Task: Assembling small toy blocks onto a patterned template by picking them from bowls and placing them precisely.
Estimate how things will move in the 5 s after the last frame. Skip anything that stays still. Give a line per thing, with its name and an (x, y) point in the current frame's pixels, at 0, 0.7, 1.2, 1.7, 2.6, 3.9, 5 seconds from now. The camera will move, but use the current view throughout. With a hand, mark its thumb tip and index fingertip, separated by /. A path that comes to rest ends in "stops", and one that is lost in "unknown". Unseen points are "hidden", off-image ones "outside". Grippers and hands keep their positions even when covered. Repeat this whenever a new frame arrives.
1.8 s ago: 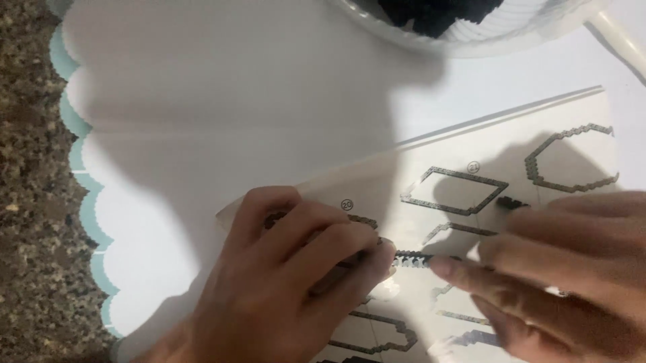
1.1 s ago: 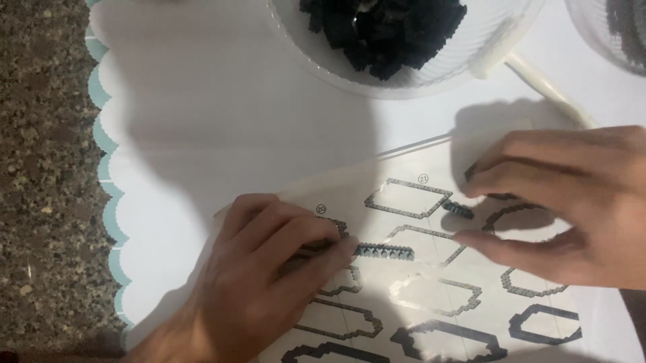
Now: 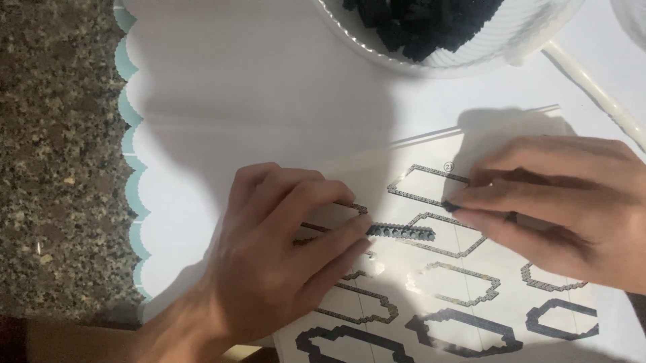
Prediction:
small dark toy block: (451, 206) (458, 213) (459, 214) (459, 215) (460, 216) (442, 232) (440, 236)
left hand: (365, 232)/(364, 223) (357, 243)/(358, 202) (355, 240)/(359, 198) (358, 238)/(360, 202) (358, 238)/(362, 206) (369, 209)/(361, 224) (382, 219)/(367, 227)
right hand: (461, 217)/(457, 191) (459, 223)/(457, 200) (459, 223)/(458, 201) (458, 229)/(459, 204) (461, 223)/(460, 202) (446, 235)/(452, 226) (446, 237)/(448, 223)

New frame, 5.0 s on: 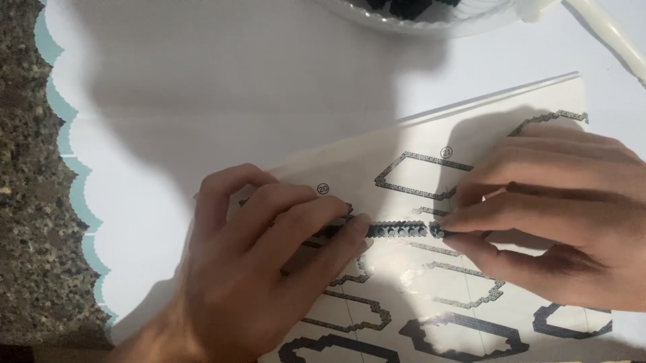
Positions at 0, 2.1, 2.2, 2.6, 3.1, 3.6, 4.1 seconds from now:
long dark strip of toy blocks: (386, 230) (400, 234) (399, 231) (410, 241) (418, 240) (416, 238) (416, 235)
small dark toy block: (437, 230) hidden hidden (453, 241) (467, 245) (475, 245) hidden
left hand: (368, 221)/(348, 233) (368, 227)/(353, 236) (371, 233)/(359, 239) (377, 231)/(361, 238) (367, 237)/(374, 218) (372, 254)/(341, 224) (355, 245)/(347, 237)

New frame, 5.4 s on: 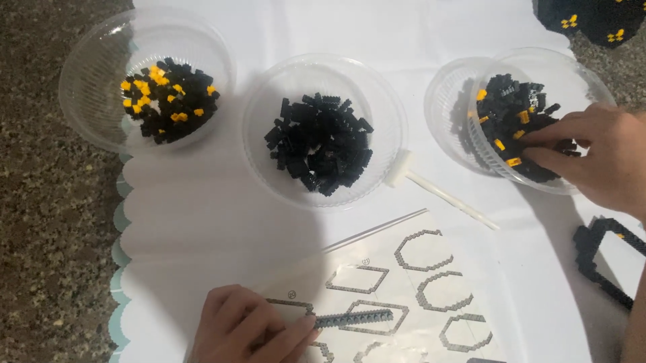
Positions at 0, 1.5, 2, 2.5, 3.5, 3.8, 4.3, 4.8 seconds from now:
long dark strip of toy blocks: (351, 319) (345, 309) (345, 304) (342, 310) (345, 312) (343, 310) (345, 308) (342, 305)
small dark toy block: hidden hidden hidden (406, 277) (395, 243) (427, 274) (406, 297) (407, 299)

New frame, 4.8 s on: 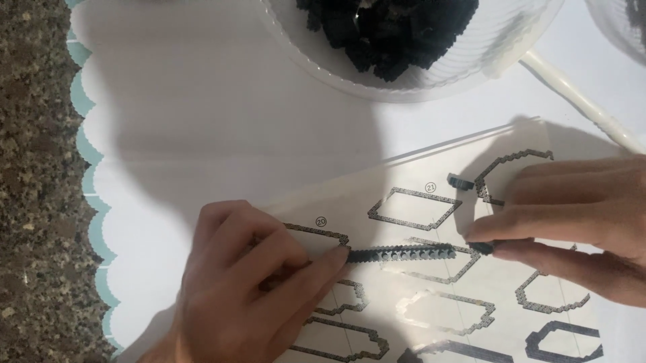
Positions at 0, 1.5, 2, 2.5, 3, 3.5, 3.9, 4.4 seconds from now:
small dark toy block: (481, 246) (492, 248) (471, 242) (473, 229) (476, 223) (487, 229) (483, 230) (470, 244)
left hand: (335, 256)/(337, 258) (338, 252)/(342, 253) (338, 252)/(341, 254) (336, 254)/(345, 253) (333, 253)/(341, 253) (338, 253)/(346, 250) (341, 246)/(352, 249) (336, 245)/(352, 243)
right hand: (499, 250)/(465, 230) (485, 262)/(482, 235) (485, 256)/(474, 230) (470, 239)/(486, 222) (494, 228)/(489, 208) (488, 243)/(474, 213) (485, 259)/(470, 215) (477, 271)/(474, 237)

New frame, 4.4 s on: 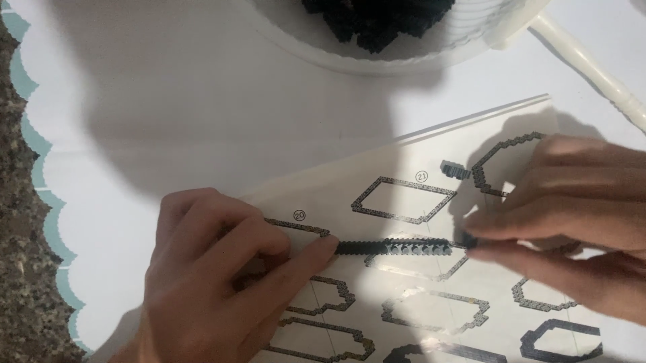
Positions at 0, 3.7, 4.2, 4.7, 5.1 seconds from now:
long dark strip of toy blocks: (390, 247) (384, 249) (384, 262) (431, 275) (413, 274)
small dark toy block: (464, 238) hidden (446, 260) (497, 286) (485, 282)
small dark toy block: (455, 169) (455, 169) (455, 169) (462, 197) (467, 219)
left hand: (311, 243)/(329, 241) (420, 238)/(421, 258) (405, 249)/(421, 277) (474, 321)/(463, 302) (474, 269)/(466, 216)

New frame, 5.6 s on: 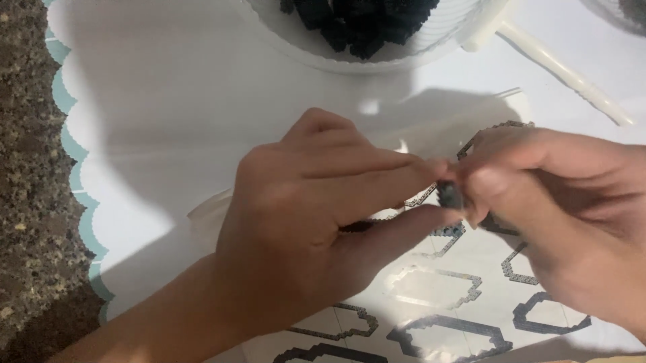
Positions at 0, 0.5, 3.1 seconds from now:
small dark toy block: (449, 195) (364, 195) (330, 233)
left hand: (453, 205)/(444, 179) (369, 208)/(358, 191) (315, 217)/(326, 224)
right hand: (472, 177)/(453, 187) (476, 213)/(414, 163) unknown

